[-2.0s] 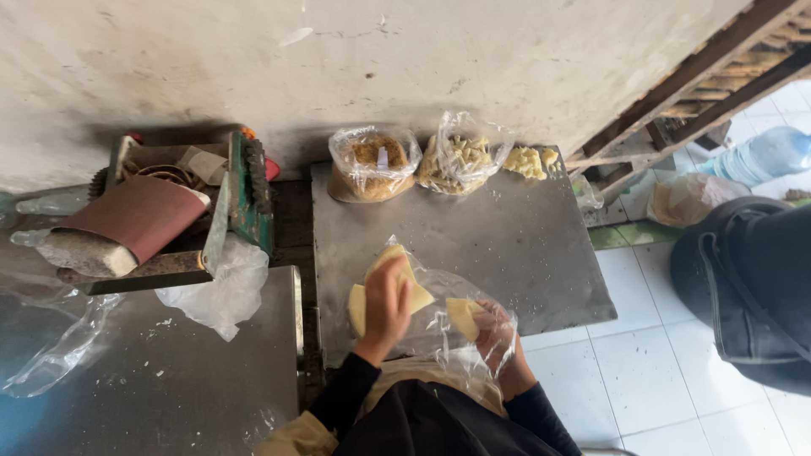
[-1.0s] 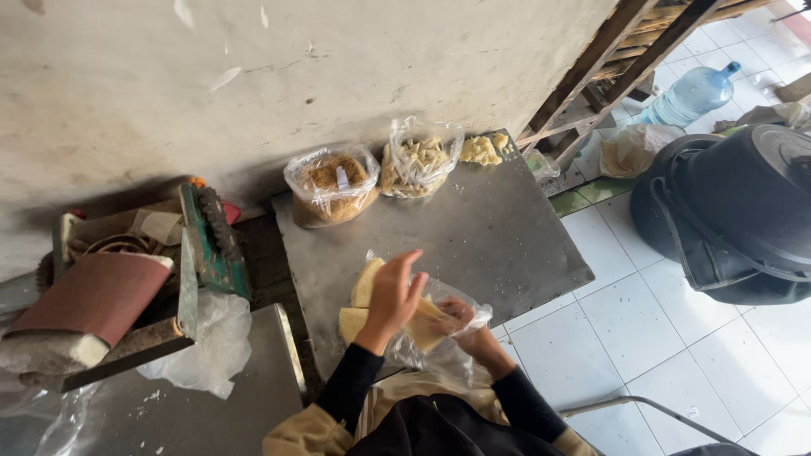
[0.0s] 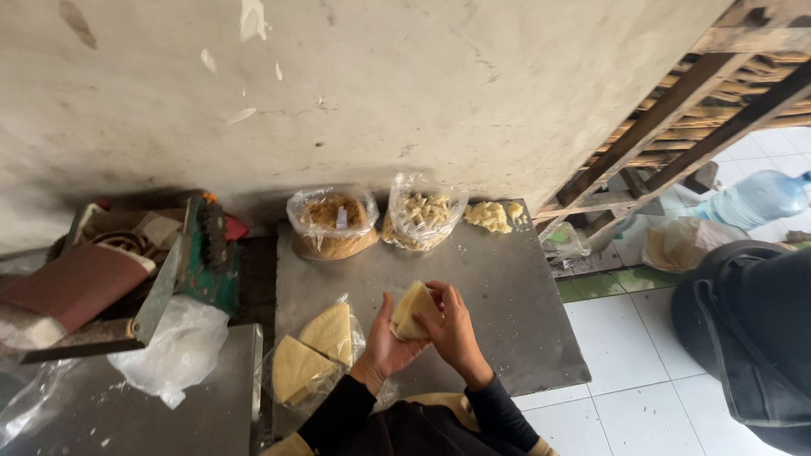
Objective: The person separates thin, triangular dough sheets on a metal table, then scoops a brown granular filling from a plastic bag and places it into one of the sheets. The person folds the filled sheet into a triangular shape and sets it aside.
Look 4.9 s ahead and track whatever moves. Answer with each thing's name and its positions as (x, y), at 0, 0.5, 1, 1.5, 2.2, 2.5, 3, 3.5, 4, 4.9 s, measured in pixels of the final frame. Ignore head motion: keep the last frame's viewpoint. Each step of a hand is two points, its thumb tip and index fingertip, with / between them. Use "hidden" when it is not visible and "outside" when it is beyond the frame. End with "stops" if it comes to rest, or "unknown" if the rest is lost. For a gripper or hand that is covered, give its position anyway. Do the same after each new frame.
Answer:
stack of triangular dough sheets: (412, 313) (399, 304) (400, 307) (404, 307) (398, 319) (396, 319) (396, 319) (401, 302) stops
thin triangular dough sheet: hidden hidden hidden hidden (418, 304) (464, 247) (453, 257) stops
left hand: (381, 292)/(430, 297) (373, 289)/(416, 294) (368, 286)/(419, 295) (407, 313)/(426, 307) (402, 317)/(407, 314) (399, 317)/(405, 309) (400, 316)/(406, 309) (372, 288)/(409, 290) (398, 300)/(414, 300) (398, 296)/(414, 296)
right hand: (418, 311)/(429, 282) (409, 321)/(405, 308) (411, 322)/(409, 311) (417, 313)/(416, 309) (428, 301)/(423, 298) (465, 260)/(461, 254) (460, 270)/(451, 267) (428, 290)/(430, 275) (411, 307)/(407, 304) (411, 307)/(411, 303)

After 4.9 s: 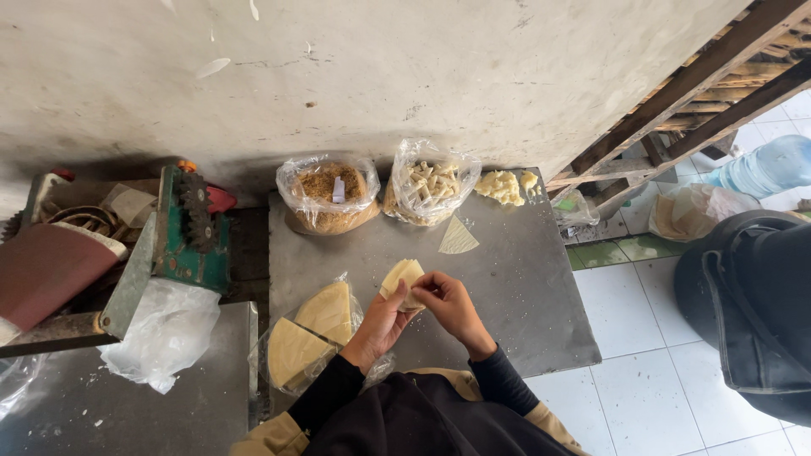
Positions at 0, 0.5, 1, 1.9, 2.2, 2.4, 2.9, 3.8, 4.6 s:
stack of triangular dough sheets: (403, 282) (406, 286) (404, 285) (400, 287) (397, 285) (396, 291) stops
thin triangular dough sheet: hidden hidden hidden hidden (413, 281) (426, 280) (460, 239) stops
left hand: (398, 279)/(415, 277) (390, 277)/(419, 280) (410, 290)/(420, 283) (404, 291)/(411, 282) (405, 291)/(406, 282) (397, 291)/(401, 284) stops
right hand: (413, 292)/(413, 287) (414, 294)/(412, 293) (415, 294)/(414, 291) (422, 285)/(417, 287) (416, 291)/(418, 285) (437, 277)/(434, 269) (461, 253)/(455, 241) (465, 248)/(459, 244) (463, 256)/(458, 251)

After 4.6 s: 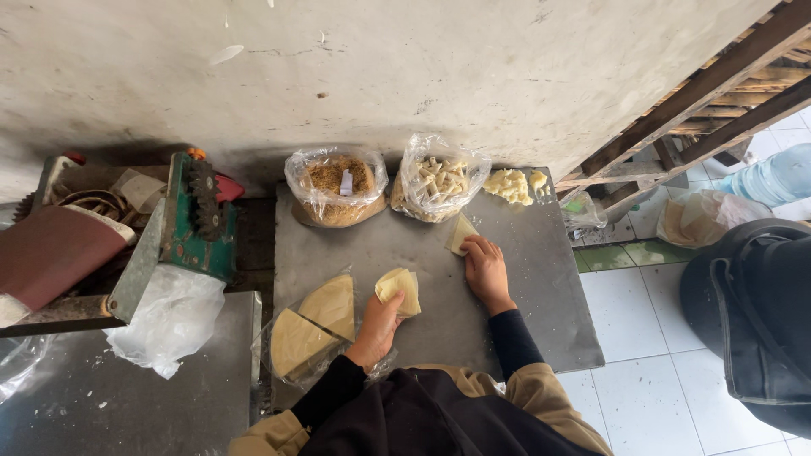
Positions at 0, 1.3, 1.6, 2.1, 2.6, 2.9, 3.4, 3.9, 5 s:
left hand: (400, 292)/(403, 284) (401, 289)/(408, 284) (377, 274)/(416, 274) (405, 286)/(418, 284) (402, 292)/(404, 289) (403, 293)/(407, 287) (404, 286)/(413, 283) (374, 270)/(424, 274) (408, 288)/(413, 282)
right hand: (468, 253)/(464, 248) (459, 251)/(460, 246) (442, 261)/(451, 252) (417, 285)/(418, 278) (471, 237)/(470, 234) (473, 247)/(466, 242) (465, 255)/(461, 251) (417, 299)/(415, 285) (472, 263)/(464, 254)

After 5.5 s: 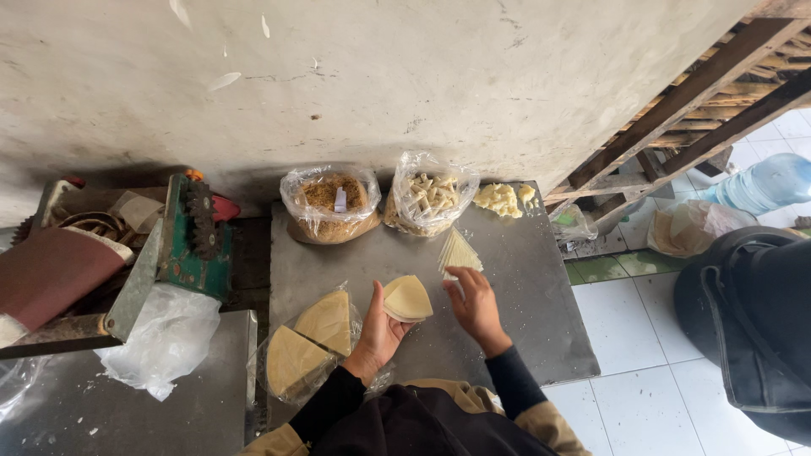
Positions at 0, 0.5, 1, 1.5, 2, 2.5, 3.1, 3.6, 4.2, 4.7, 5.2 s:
thin triangular dough sheet: hidden hidden hidden hidden hidden hidden hidden hidden hidden (427, 296) (482, 258)
left hand: (373, 282)/(409, 284) (369, 278)/(421, 284) (378, 280)/(419, 284) (409, 295)/(421, 293) (404, 296)/(420, 296) (398, 297)/(412, 292) (403, 296)/(417, 293) (405, 290)/(423, 290) (400, 288)/(423, 292) (412, 302)/(419, 303) (403, 302)/(411, 306)
right hand: (447, 281)/(448, 269) (415, 309)/(414, 297) (416, 304)/(415, 297) (418, 305)/(418, 301) (425, 293)/(421, 294) (476, 260)/(474, 255) (470, 281)/(462, 273) (431, 303)/(434, 287) (418, 312)/(416, 297) (434, 293)/(426, 288) (485, 259)/(486, 256)

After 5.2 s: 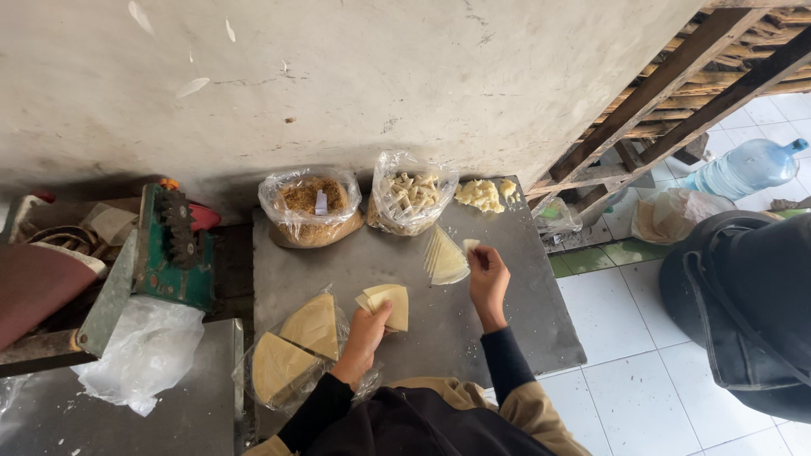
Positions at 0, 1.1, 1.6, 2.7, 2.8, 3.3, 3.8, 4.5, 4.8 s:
stack of triangular dough sheets: (387, 305) (394, 299) (397, 297) (399, 295) (400, 293) (398, 298) stops
thin triangular dough sheet: (464, 253) (444, 262) (447, 266) (447, 266) (447, 266) (447, 266) hidden hidden hidden
left hand: (389, 301)/(397, 305) (377, 286)/(400, 291) (382, 289)/(411, 293) (386, 294)/(411, 300) (388, 293)/(410, 300) (390, 298)/(413, 307) (376, 295)/(401, 296) stops
right hand: (467, 254)/(468, 251) (452, 283)/(442, 269) (403, 306)/(402, 297) (400, 307)/(404, 300) (399, 310)/(406, 300) (404, 311)/(405, 301) (468, 258)/(466, 251) (452, 285)/(444, 277) (451, 286)/(443, 277)

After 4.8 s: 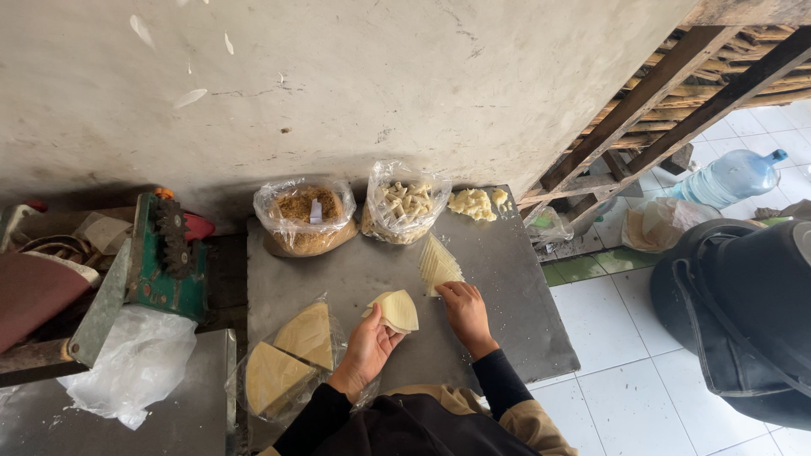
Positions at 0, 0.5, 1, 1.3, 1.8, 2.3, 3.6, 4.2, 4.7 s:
thin triangular dough sheet: hidden hidden hidden hidden (428, 294) (444, 283) hidden hidden hidden
thin triangular dough sheet: hidden hidden hidden hidden hidden hidden (431, 300) (446, 289) (447, 290)
left hand: (374, 303)/(398, 301) (375, 304)/(400, 302) (379, 300)/(409, 303) (389, 302)/(409, 311) (392, 313)/(401, 316) (386, 311)/(395, 309) (395, 312)/(404, 315) stops
right hand: (447, 295)/(439, 287) (449, 298)/(439, 290) (399, 325)/(402, 309) (407, 315)/(404, 310) (437, 288)/(434, 284) (457, 297)/(448, 288) (438, 296)/(432, 291) (461, 304)/(450, 295) (463, 306)/(451, 292)

